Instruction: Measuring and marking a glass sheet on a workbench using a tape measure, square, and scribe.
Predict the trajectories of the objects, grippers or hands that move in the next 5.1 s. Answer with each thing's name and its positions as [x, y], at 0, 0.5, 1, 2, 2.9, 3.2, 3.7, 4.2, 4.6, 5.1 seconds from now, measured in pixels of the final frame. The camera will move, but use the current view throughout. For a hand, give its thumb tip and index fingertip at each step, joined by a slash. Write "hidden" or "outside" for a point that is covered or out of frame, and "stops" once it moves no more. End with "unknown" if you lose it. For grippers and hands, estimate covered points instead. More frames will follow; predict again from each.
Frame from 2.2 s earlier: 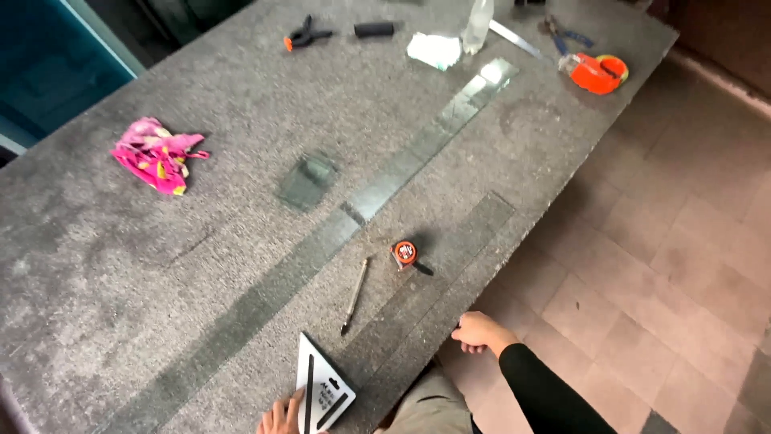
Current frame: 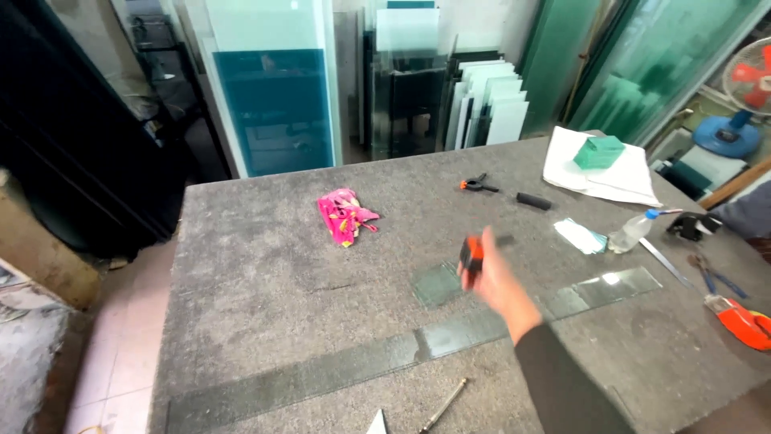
orange tape measure: [471, 259] hidden hidden outside outside [483, 411] [494, 394] stops
silver triangle square: [377, 424] [377, 424] [377, 424] outside outside outside outside outside outside outside
pen-shaped glass cutter: [445, 405] [445, 405] [445, 405] [445, 405] [445, 405] [445, 405] [439, 409] outside outside outside

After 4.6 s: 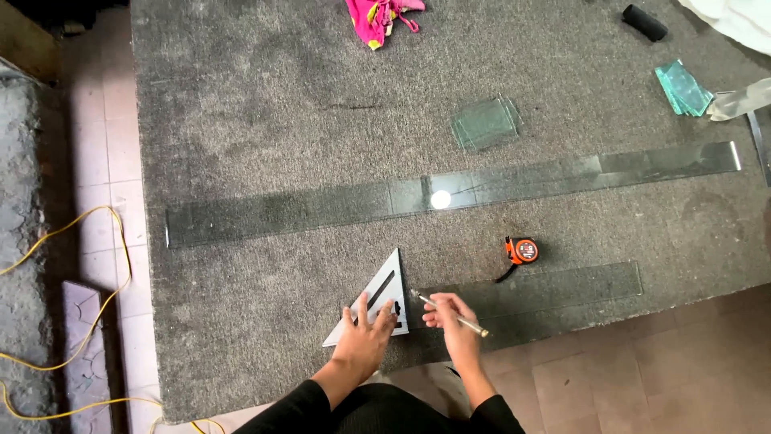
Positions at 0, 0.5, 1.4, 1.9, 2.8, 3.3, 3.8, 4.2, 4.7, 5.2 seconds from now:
silver triangle square: [379, 301] [380, 296] [379, 305] [367, 176] [354, 114] stops
pen-shaped glass cutter: [451, 313] [419, 321] [467, 238] stops
short glass strip: [494, 299] [494, 299] [494, 299] [494, 299] [504, 312] [513, 312] [501, 304] [548, 286] [525, 292] [482, 302]
small cut glass piece: hidden hidden hidden hidden hidden hidden [314, 297] [467, 156] [494, 122] [490, 123]
left hand: [379, 349]/[396, 316] [376, 351]/[397, 315] [365, 335]/[363, 336] [343, 210]/[356, 201] [394, 342]/[390, 300] [403, 327]/[385, 313] [317, 286]/[323, 267] [472, 149]/[464, 146] [486, 128]/[490, 106] [372, 306]/[352, 292]
right hand: [437, 300]/[428, 301] [409, 305]/[414, 314] [461, 271]/[453, 280] [453, 324]/[452, 290] [458, 328]/[446, 282] [456, 306]/[485, 305] [458, 294]/[486, 307] [465, 288]/[465, 283] [605, 299]/[615, 293] [578, 273]/[598, 276]

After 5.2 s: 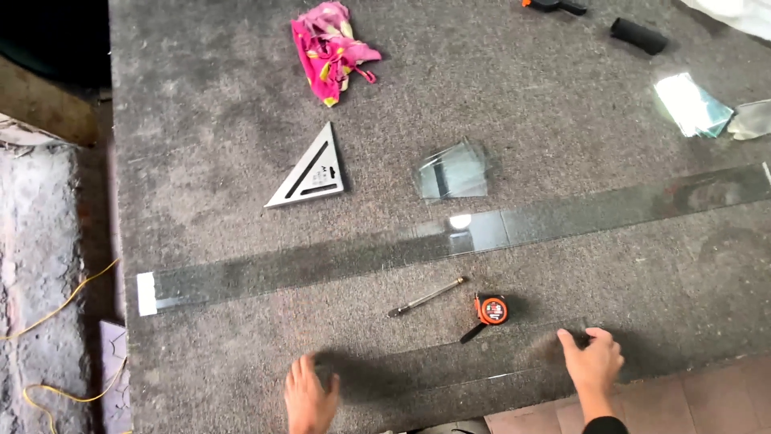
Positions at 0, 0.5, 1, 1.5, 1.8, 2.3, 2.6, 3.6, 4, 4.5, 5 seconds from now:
orange tape measure: [492, 310] [492, 310] [492, 310] [492, 310] [492, 310] [489, 308] [483, 307] [413, 406] outside [412, 394] [466, 338]
silver triangle square: [313, 174] [313, 174] [315, 173] [330, 286] [347, 369] [340, 363] [344, 364] [308, 402] outside stops
short glass strip: [446, 368] [446, 351] [442, 352] stops
left hand: [332, 370]/[313, 354] [339, 348]/[307, 331] [308, 210]/[311, 191] [310, 335]/[313, 331] [335, 406]/[343, 401] [329, 390]/[342, 389] [343, 389]/[343, 361] [354, 399]/[345, 352] [375, 423]/[373, 426] [361, 391]/[360, 396] [149, 118]/[148, 166]
right hand: [563, 331]/[589, 333] [565, 317]/[569, 325] [552, 336]/[585, 320] [554, 334]/[584, 321] [549, 336]/[581, 319] [484, 330]/[498, 299] [475, 323]/[480, 292] [401, 393]/[400, 382] [370, 416]/[372, 408] [401, 375]/[413, 367] [410, 158]/[418, 205]

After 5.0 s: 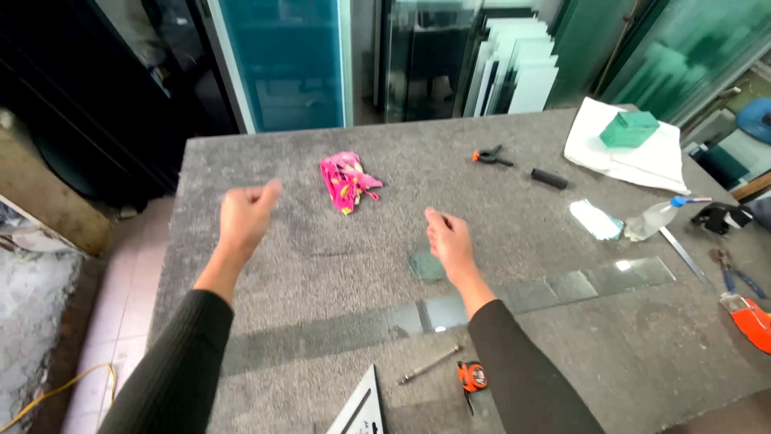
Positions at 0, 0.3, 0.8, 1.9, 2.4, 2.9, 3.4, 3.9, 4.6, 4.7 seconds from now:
orange tape measure: [472, 376] [472, 376] [472, 376] [472, 376] [472, 376] [472, 376] [462, 366] [401, 430] [443, 413] [440, 405]
left hand: [273, 190]/[268, 215] [312, 214]/[307, 238] [267, 193]/[266, 221] [277, 181]/[271, 209] unknown
right hand: [425, 218]/[432, 247] [408, 174]/[421, 207] [430, 202]/[438, 230] [439, 174]/[450, 203] [527, 397]/[539, 424] outside [454, 385]/[465, 353] outside/[393, 415] [443, 422]/[447, 432] [439, 410]/[445, 423]

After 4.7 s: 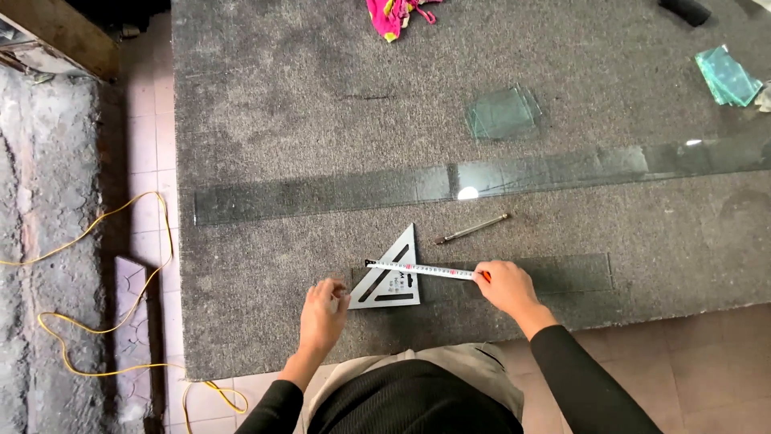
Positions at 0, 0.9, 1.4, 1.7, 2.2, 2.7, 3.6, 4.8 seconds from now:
orange tape measure: [483, 277] [465, 267] [465, 264] [465, 265] [464, 264] [463, 264] [464, 262] [525, 240]
left hand: [346, 299]/[342, 292] [388, 307]/[408, 295] [386, 310]/[407, 294] [384, 309]/[406, 295] [386, 308]/[405, 295] [381, 305]/[406, 295] [392, 301]/[403, 297] [381, 316]/[409, 289]
right hand: [476, 277]/[480, 288] [460, 262]/[464, 268] [460, 260]/[464, 265] [460, 260]/[464, 265] [460, 260]/[463, 265] [460, 259]/[462, 264] [462, 260]/[465, 268] [512, 236]/[525, 231]

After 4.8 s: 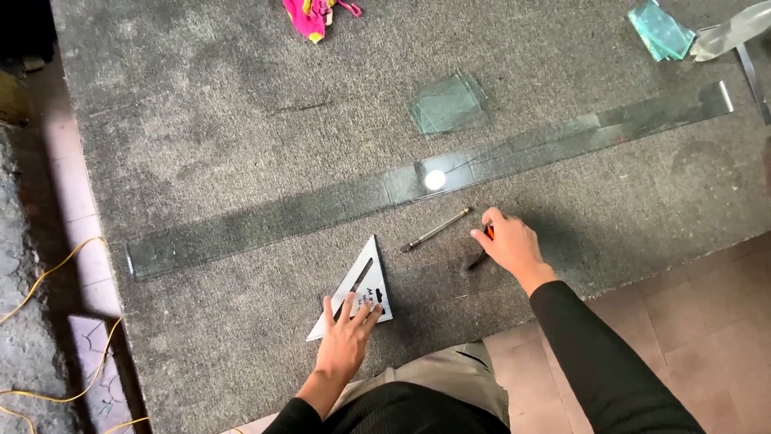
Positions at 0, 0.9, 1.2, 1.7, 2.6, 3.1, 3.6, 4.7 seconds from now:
silver triangle square: [360, 293] [360, 294] [360, 293] [361, 293] [364, 293] [347, 258] [304, 132] [304, 132]
pen-shaped glass cutter: [436, 228] [440, 259] [439, 270] [403, 303] [427, 297] [434, 218] stops
short glass strip: [448, 281] [448, 281] [448, 281] [448, 281] [448, 281] [448, 281] [449, 287] [479, 299]
left hand: [357, 339]/[381, 305] [349, 346]/[377, 308] [349, 345]/[376, 309] [354, 349]/[366, 322] [360, 342]/[378, 308] [315, 298]/[333, 290] [373, 224]/[362, 217] [320, 261]/[316, 265]
right hand: [475, 232]/[487, 225] [426, 256]/[438, 267] [414, 269]/[413, 268] [386, 292]/[386, 298] [410, 296]/[405, 307] [422, 301]/[420, 260] [435, 309]/[421, 264] [432, 288]/[445, 299]

